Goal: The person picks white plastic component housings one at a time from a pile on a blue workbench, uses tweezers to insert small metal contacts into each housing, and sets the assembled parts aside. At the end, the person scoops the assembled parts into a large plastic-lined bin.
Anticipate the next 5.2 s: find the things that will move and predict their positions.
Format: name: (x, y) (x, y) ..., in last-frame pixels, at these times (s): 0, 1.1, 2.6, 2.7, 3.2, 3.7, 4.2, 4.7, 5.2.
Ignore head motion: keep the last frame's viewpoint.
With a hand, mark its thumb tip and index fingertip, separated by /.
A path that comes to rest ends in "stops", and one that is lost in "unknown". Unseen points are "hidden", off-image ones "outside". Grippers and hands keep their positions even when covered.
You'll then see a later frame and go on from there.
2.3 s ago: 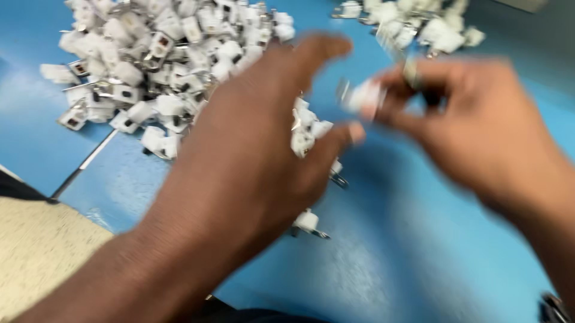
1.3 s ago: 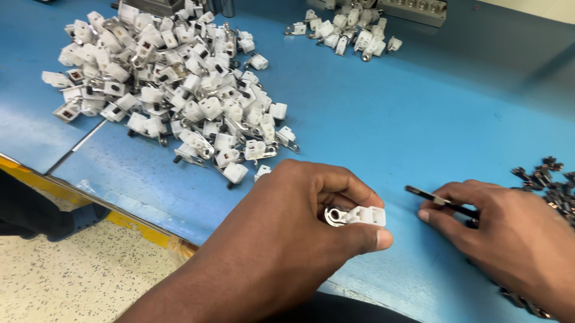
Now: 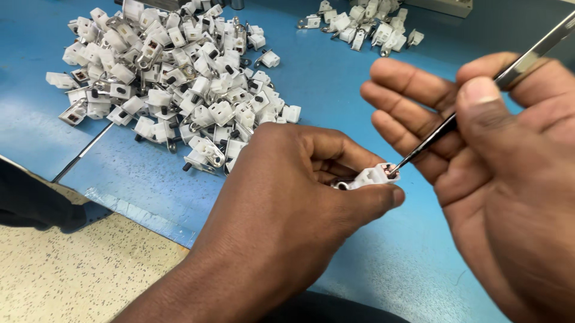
metal tweezers: (485, 97) (386, 39) (476, 119) (455, 134) (463, 127) (398, 110) (396, 147) (394, 167) (530, 174)
white plastic housing with metal lug: (371, 177) hidden (378, 175) (372, 168) (351, 158) (335, 179) hidden hidden hidden
white plastic housing with metal lug: hidden hidden hidden hidden hidden hidden (377, 38) (356, 177) (378, 221)
black plunger with copper contact: hidden hidden (397, 158) (394, 158) (363, 155) hidden hidden hidden hidden
left hand: (391, 200)/(372, 201) (226, 60)/(214, 39) (388, 195)/(363, 205) (387, 183)/(358, 197) (365, 174)/(353, 173) (349, 186)/(343, 176) (223, 69)/(211, 35) (361, 187)/(356, 165) (411, 248)/(361, 239)
right hand: (488, 82)/(471, 73) (376, 63)/(373, 60) (414, 145)/(413, 142) (402, 150)/(408, 145) (465, 117)/(447, 106) (371, 113)/(364, 108) (371, 38)/(391, 38) (385, 178)/(377, 207) (501, 200)/(507, 194)

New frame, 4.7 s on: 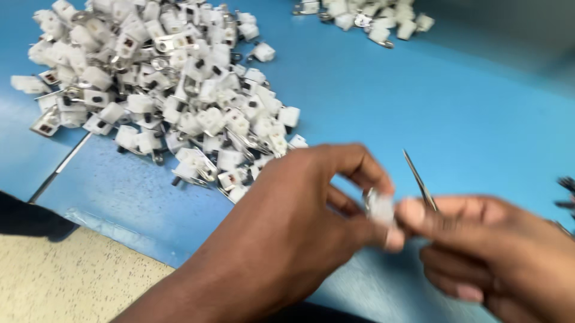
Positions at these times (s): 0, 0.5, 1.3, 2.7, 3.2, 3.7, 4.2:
metal tweezers: (424, 190) (565, 177) (492, 255) (411, 31) (554, 174) outside (475, 216)
white plastic housing with metal lug: (380, 207) (421, 286) (390, 233) hidden hidden hidden hidden
white plastic housing with metal lug: hidden hidden hidden (381, 42) (412, 269) (436, 241) (391, 197)
black plunger with copper contact: hidden hidden hidden hidden hidden (531, 161) (404, 181)
left hand: (395, 236)/(384, 200) outside/(395, 302) (438, 270)/(405, 252) (229, 98)/(222, 51) (450, 302)/(419, 288) (474, 278)/(444, 258) (412, 222)/(402, 221)
right hand: (414, 205)/(402, 236) (529, 206)/(535, 198) (446, 237)/(430, 219) (383, 54)/(390, 59) (510, 199)/(512, 190) (511, 165)/(515, 166) (421, 197)/(434, 194)

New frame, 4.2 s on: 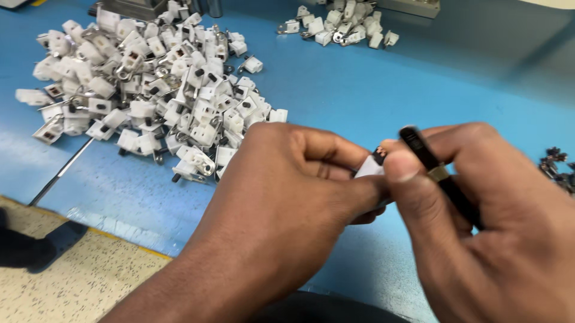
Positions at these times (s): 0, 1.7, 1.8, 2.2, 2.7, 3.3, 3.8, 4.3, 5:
metal tweezers: (440, 176) hidden (361, 28) (520, 181) outside (552, 193) outside outside (568, 70)
white plastic housing with metal lug: hidden (323, 35) (331, 38) (388, 231) (511, 263) (499, 242) (482, 222) (440, 190) (420, 152)
black plunger with copper contact: hidden hidden hidden hidden (538, 150) (521, 182) (500, 222) (457, 186) (440, 148)
left hand: (389, 185)/(382, 190) (233, 66)/(234, 40) (280, 60)/(272, 27) (426, 244)/(406, 241) (555, 291)/(513, 263) (544, 272)/(524, 258) (518, 252)/(492, 233) (486, 205)/(456, 191) (452, 170)/(428, 159)
right hand: (395, 165)/(406, 163) (317, 36)/(326, 34) (336, 58)/(342, 54) (490, 214)/(491, 200) (546, 154)/(533, 158) (519, 221)/(520, 232) outside (563, 117)/(562, 105) (555, 73)/(542, 61)

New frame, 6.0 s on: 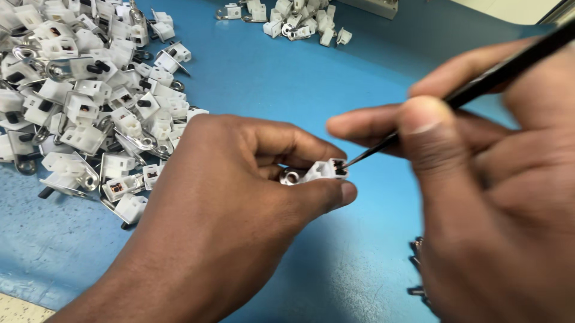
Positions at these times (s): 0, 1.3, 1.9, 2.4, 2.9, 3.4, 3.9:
metal tweezers: (463, 97) hidden (371, 224) (444, 227) (496, 214) (482, 154) (435, 85)
white plastic housing with metal lug: hidden hidden (311, 231) (329, 244) (341, 223) (329, 196) (329, 191)
left hand: (345, 194)/(333, 180) (133, 103)/(96, 53) (310, 202)/(299, 209) (342, 271)/(341, 256) (357, 251)/(349, 240) (344, 225)/(338, 211) (348, 216)/(340, 212)
right hand: (417, 103)/(423, 88) (274, 43)/(274, 40) (338, 220)/(349, 182) (422, 250)/(433, 250) (392, 210)/(394, 190) (478, 127)/(451, 107) (416, 56)/(403, 32)

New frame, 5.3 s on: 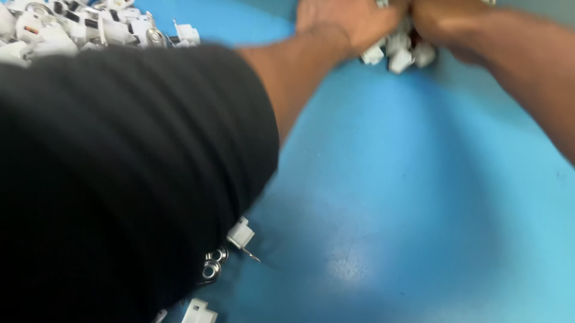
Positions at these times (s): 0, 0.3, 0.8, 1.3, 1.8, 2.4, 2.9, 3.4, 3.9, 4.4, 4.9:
metal tweezers: hidden (443, 95) (556, 310) (523, 322) outside outside outside hidden outside outside outside
white plastic housing with metal lug: hidden hidden hidden hidden outside outside outside outside (117, 128) hidden hidden
small bunch of white housings: (398, 47) (428, 147) (448, 283) (429, 282) stops
black plunger with copper contact: hidden outside (494, 312) (452, 299) hidden hidden outside hidden hidden hidden hidden
left hand: (409, 19)/(384, 11) (426, 136)/(404, 103) (441, 249)/(423, 194) (344, 281)/(364, 267) outside outside outside outside (159, 172)/(160, 126) (395, 313)/(378, 286) outside/(394, 308)
right hand: (403, 15)/(395, 22) (439, 114)/(423, 121) (514, 309)/(521, 292) (453, 317)/(459, 290) outside/(433, 316) outside outside unknown

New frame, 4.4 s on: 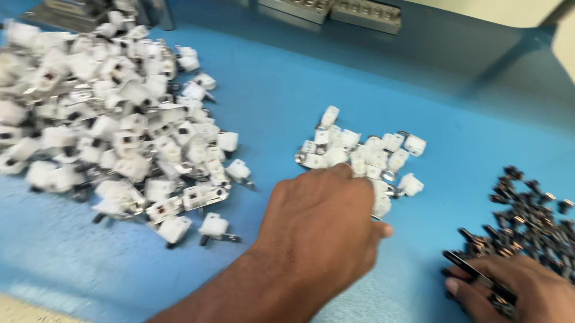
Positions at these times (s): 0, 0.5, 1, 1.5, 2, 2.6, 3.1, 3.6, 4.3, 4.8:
metal tweezers: (481, 278) (507, 235) (458, 198) (504, 158) (464, 155) (463, 203) (508, 302) (496, 211) (472, 176) (480, 164)
white plastic housing with metal lug: (359, 221) (359, 232) (364, 225) (361, 216) (359, 237) hidden hidden hidden hidden hidden
white plastic housing with metal lug: (410, 185) (410, 185) (410, 185) (410, 185) (416, 193) (423, 201) (340, 259) (363, 238) (357, 222) (365, 238)
black plunger with copper contact: hidden (426, 242) (408, 231) (379, 213) hidden hidden hidden hidden hidden hidden
black plunger with copper contact: hidden hidden hidden hidden hidden hidden (459, 299) (404, 225) (376, 221) hidden
left hand: (358, 217)/(345, 205) (366, 250)/(359, 222) (389, 237)/(377, 222) (380, 238)/(363, 231) (369, 249)/(355, 235) (245, 152)/(228, 104) (357, 279)/(359, 251) (389, 263)/(382, 242) (385, 245)/(380, 227) (392, 261)/(384, 248)
right hand: (447, 282)/(458, 262) (440, 241)/(444, 247) (401, 221)/(424, 214) (508, 128)/(488, 114) (456, 143)/(449, 133) (421, 224)/(436, 215) (462, 314)/(469, 288) (431, 242)/(438, 225) (470, 160)/(449, 148) (421, 153)/(416, 139)

